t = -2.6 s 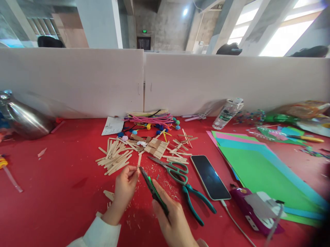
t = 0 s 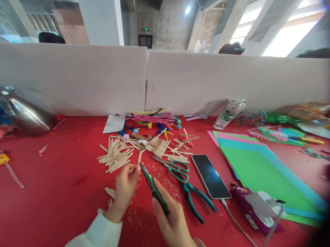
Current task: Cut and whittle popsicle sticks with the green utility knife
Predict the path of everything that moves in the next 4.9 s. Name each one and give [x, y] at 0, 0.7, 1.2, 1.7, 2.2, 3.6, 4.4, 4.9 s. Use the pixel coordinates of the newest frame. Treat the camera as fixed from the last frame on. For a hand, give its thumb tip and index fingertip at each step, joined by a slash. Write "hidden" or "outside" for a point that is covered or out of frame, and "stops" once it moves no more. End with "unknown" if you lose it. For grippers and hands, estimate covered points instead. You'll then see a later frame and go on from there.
green utility knife: [155, 189] [153, 189] [156, 190] [162, 189] [166, 186] [157, 190] stops
right hand: [156, 200]/[151, 179] [157, 200]/[151, 180] [161, 199]/[154, 182] [167, 199]/[159, 181] [168, 193]/[164, 176] [161, 201]/[155, 182] stops

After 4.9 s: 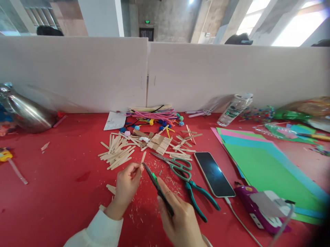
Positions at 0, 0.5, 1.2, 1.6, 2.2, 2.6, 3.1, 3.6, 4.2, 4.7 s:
green utility knife: [158, 188] [158, 187] [163, 183] [165, 183] [165, 183] [165, 184] [166, 184] [165, 187] [159, 188] [159, 189]
notched popsicle stick: [143, 160] [140, 160] [141, 157] [139, 157] [136, 162] [137, 158] [135, 158] [137, 158] [142, 156] [142, 157]
left hand: [142, 166]/[142, 170] [141, 166]/[140, 169] [145, 164]/[143, 163] [143, 165]/[139, 167] [136, 169]/[140, 170] [138, 168]/[138, 171] [139, 170]/[140, 168] [140, 165]/[141, 166] [141, 162]/[142, 167] [140, 166]/[141, 170]
right hand: [162, 198]/[156, 178] [159, 195]/[155, 179] [163, 192]/[160, 175] [164, 191]/[163, 174] [165, 194]/[164, 174] [165, 195]/[164, 175] [166, 195]/[164, 175] [165, 198]/[162, 179] [162, 198]/[157, 179] [161, 198]/[156, 179]

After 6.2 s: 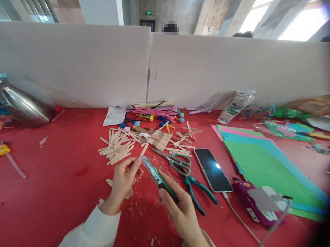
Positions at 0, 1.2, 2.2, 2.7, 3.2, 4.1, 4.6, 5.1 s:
green utility knife: [160, 180] [161, 181] [165, 176] [165, 175] [177, 171] [161, 181] [161, 182] [158, 185]
notched popsicle stick: [143, 152] [141, 152] [144, 159] [154, 167] [155, 177] [143, 154] stops
left hand: [141, 159]/[142, 164] [141, 159]/[139, 162] [148, 166]/[144, 169] [158, 176]/[155, 176] [152, 175]/[148, 180] [139, 160]/[138, 163] stops
right hand: [162, 187]/[157, 174] [161, 190]/[158, 173] [161, 185]/[163, 183] [160, 185]/[162, 181] [170, 179]/[173, 178] [162, 191]/[159, 173] [161, 191]/[158, 173] [157, 189]/[155, 174]

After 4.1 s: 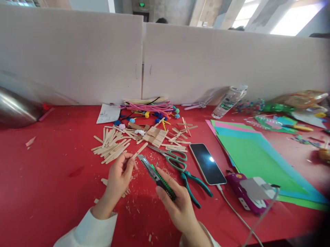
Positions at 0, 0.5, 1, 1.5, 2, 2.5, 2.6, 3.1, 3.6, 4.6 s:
green utility knife: [157, 178] [157, 179] [154, 182] [151, 181] [149, 182] [171, 173] [178, 175] [177, 200] [188, 209] [184, 168]
notched popsicle stick: [139, 152] [140, 152] [138, 153] [137, 150] [136, 150] [145, 166] [146, 174] [146, 188] [149, 192] [148, 186]
left hand: [135, 158]/[134, 162] [135, 160]/[135, 162] [134, 160]/[134, 164] [137, 158]/[138, 168] [133, 159]/[135, 167] [140, 169]/[141, 172] [139, 175]/[140, 177] [140, 175]/[144, 171] [149, 233]/[152, 190] [141, 206]/[147, 180]
right hand: [158, 188]/[155, 170] [157, 188]/[154, 170] [154, 186]/[151, 171] [153, 192]/[149, 171] [148, 190]/[148, 170] [173, 183]/[173, 167] [179, 184]/[179, 172] [181, 209]/[173, 193] [204, 213]/[185, 191] [163, 168]/[162, 168]

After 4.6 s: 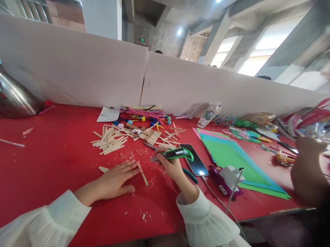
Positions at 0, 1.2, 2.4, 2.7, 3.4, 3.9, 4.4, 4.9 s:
green utility knife: [174, 154] [168, 180] [170, 172] [168, 177] [161, 167] [166, 174] [166, 179] [167, 180]
left hand: [136, 190]/[141, 170] [137, 206]/[144, 180] [138, 204]/[145, 179] [137, 205]/[145, 179] [137, 201]/[144, 180] [139, 202]/[144, 180] stops
right hand: [157, 154]/[156, 155] [148, 172]/[144, 173] [148, 167]/[146, 169] [147, 169]/[145, 172] [145, 166]/[145, 171] [148, 168]/[146, 171] [146, 172]/[144, 175] [148, 171]/[145, 173]

